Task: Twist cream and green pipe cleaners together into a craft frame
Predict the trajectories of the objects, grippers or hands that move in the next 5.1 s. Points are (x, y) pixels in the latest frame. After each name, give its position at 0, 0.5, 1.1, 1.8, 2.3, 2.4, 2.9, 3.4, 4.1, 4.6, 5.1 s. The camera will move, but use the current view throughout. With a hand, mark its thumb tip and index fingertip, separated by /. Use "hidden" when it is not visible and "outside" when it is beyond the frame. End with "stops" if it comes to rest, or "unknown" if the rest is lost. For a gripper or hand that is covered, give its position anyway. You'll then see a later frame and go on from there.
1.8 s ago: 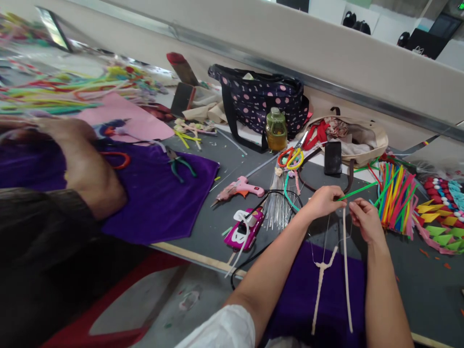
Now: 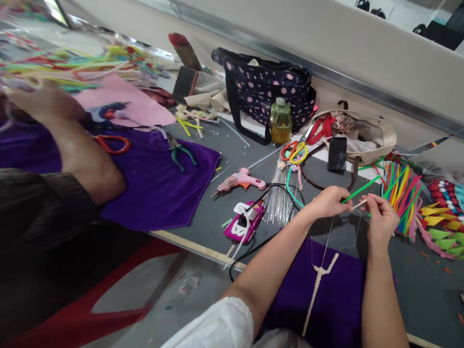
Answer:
long cream pipe cleaner: (362, 203) (370, 206) (402, 230) (380, 259) (371, 267) (370, 266) (362, 276) (339, 242) (359, 203) (377, 201) (397, 232)
green pipe cleaner: (347, 198) (343, 195) (342, 192) (341, 191) (342, 191) (341, 190) (340, 191) (339, 192) (344, 198) (348, 204) (337, 194)
left hand: (350, 210)/(350, 210) (348, 205)/(347, 206) (345, 203)/(346, 202) (344, 201)/(345, 201) (343, 200)/(345, 201) (343, 201)/(344, 201) (345, 201)/(345, 202) (346, 204)/(343, 205) (352, 210)/(350, 211) (353, 212)/(348, 216) (348, 205)/(345, 206)
right hand: (371, 197)/(370, 196) (361, 207)/(374, 209) (360, 211)/(352, 205) (350, 207)/(355, 191) (344, 208)/(348, 202) (344, 208)/(347, 203) (350, 206)/(344, 209) (351, 206)/(349, 207) (365, 198)/(359, 204) (364, 202)/(361, 204) (349, 223)/(342, 223)

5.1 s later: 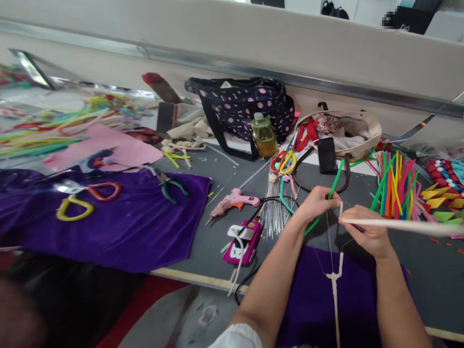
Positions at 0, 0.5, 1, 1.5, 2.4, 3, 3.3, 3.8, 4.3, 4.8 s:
long cream pipe cleaner: (395, 224) (387, 249) (402, 220) (374, 282) (363, 197) (392, 224) (369, 272) (401, 241) (380, 279) (371, 280)
green pipe cleaner: (331, 195) (331, 197) (330, 197) (331, 198) (339, 202) (331, 197) stops
left hand: (343, 205)/(341, 205) (343, 207)/(342, 207) (345, 209)/(342, 209) (345, 210)/(344, 210) (349, 214)/(349, 215) (344, 209)/(344, 210) (343, 207)/(343, 208) (344, 204)/(344, 207) (348, 207)/(346, 209) (346, 207)/(344, 206)
right hand: (345, 224)/(338, 225) (341, 228)/(335, 232) (412, 213)/(366, 205) (341, 226)/(340, 225) (362, 198)/(372, 198) (346, 228)/(342, 230) (350, 214)/(344, 212) (342, 211)/(343, 216) (345, 213)/(345, 220) (339, 216)/(342, 218)

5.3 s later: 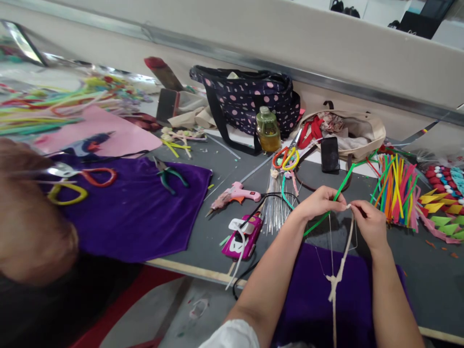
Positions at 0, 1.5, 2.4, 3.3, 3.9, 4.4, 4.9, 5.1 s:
long cream pipe cleaner: (347, 250) (369, 199) (398, 247) (401, 263) (353, 260) (377, 200) (376, 200) (384, 197)
green pipe cleaner: (336, 198) (342, 202) (335, 194) (334, 196) (336, 197) (340, 200) (343, 204) (341, 200)
left hand: (348, 210)/(346, 210) (351, 214)/(352, 215) (347, 204)/(349, 205) (349, 207)/(348, 208) (349, 209)/(348, 209) (353, 214)/(350, 213) (359, 216)/(357, 216) (356, 212)/(355, 212)
right hand: (351, 207)/(348, 208) (361, 201)/(361, 204) (351, 219)/(345, 215) (346, 217)/(344, 218) (352, 210)/(349, 209) (369, 200)/(369, 193) (382, 201)/(390, 202) (378, 203)/(385, 204)

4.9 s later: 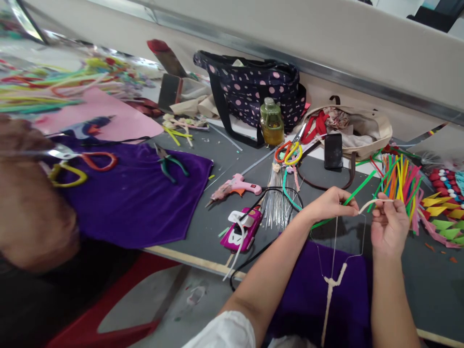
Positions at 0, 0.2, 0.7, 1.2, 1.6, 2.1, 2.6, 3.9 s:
long cream pipe cleaner: (380, 200) (389, 197) (411, 217) (398, 266) (380, 264) (401, 238) (374, 279) (411, 209)
green pipe cleaner: (346, 202) (344, 198) (344, 199) (342, 196) (336, 192) (333, 192) (335, 194) (339, 196)
cream-wrapped wire frame: (331, 282) (332, 280) (333, 280) (331, 279) (334, 275) (335, 275) (335, 274) (342, 277)
left hand: (362, 216)/(359, 216) (358, 211)/(358, 211) (359, 211)/(357, 211) (353, 207)/(353, 208) (352, 201)/(352, 204) (352, 203)/(348, 205) (353, 204)/(349, 206) (357, 209)/(353, 210)
right hand: (385, 201)/(393, 203) (381, 203)/(389, 205) (365, 202)/(362, 204) (360, 214)/(356, 214) (353, 216)/(349, 209) (363, 209)/(356, 206) (343, 218)/(339, 214) (386, 198)/(382, 198)

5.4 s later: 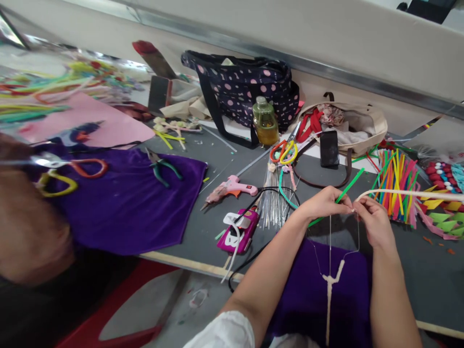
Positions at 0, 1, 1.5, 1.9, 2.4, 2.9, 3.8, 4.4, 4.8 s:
long cream pipe cleaner: (406, 192) (351, 253) (339, 256) (345, 260) (345, 241) (358, 214) (397, 246) (359, 260) (360, 263)
green pipe cleaner: (338, 200) (332, 193) (333, 195) (333, 195) (332, 191) (335, 193) (334, 194) (326, 188) (329, 190)
cream-wrapped wire frame: (330, 280) (329, 276) (329, 277) (329, 276) (339, 272) (343, 274) (331, 277) (335, 271) (336, 273)
left hand: (355, 214)/(353, 214) (349, 201)/(347, 207) (351, 208)/(349, 208) (351, 209)/(349, 209) (352, 201)/(348, 202) (355, 203)/(350, 204) (349, 208)/(349, 209) (348, 199)/(347, 201) (351, 203)/(348, 203)
right hand: (354, 203)/(356, 209) (352, 211)/(346, 207) (349, 209)/(354, 201) (354, 205)/(353, 202) (358, 202)/(350, 196) (357, 203)/(349, 216) (356, 211)/(352, 211) (352, 211)/(346, 204) (342, 212)/(339, 217)

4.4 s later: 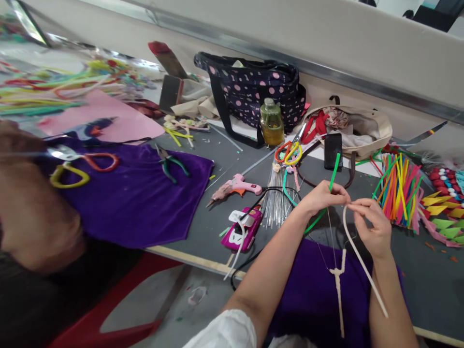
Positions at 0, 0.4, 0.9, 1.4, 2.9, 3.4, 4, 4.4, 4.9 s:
long cream pipe cleaner: (362, 263) (362, 266) (362, 223) (378, 202) (358, 246) (358, 263) (378, 200) (387, 204) (357, 266)
green pipe cleaner: (331, 189) (333, 192) (335, 194) (338, 197) (334, 191) (334, 191) (337, 195) (337, 194) (331, 190)
left hand: (352, 202)/(350, 204) (355, 205)/(352, 205) (357, 206)/(354, 207) (360, 211)/(357, 211) (354, 204)/(353, 204) (357, 203)/(353, 203) (359, 208)/(357, 207) (359, 208)/(356, 206) (355, 201)/(352, 200)
right hand: (356, 213)/(350, 207) (346, 214)/(342, 220) (357, 203)/(358, 200) (364, 202)/(364, 200) (359, 207)/(357, 202) (350, 208)/(349, 209) (369, 201)/(371, 201) (376, 201)/(377, 203) (358, 215)/(353, 210)

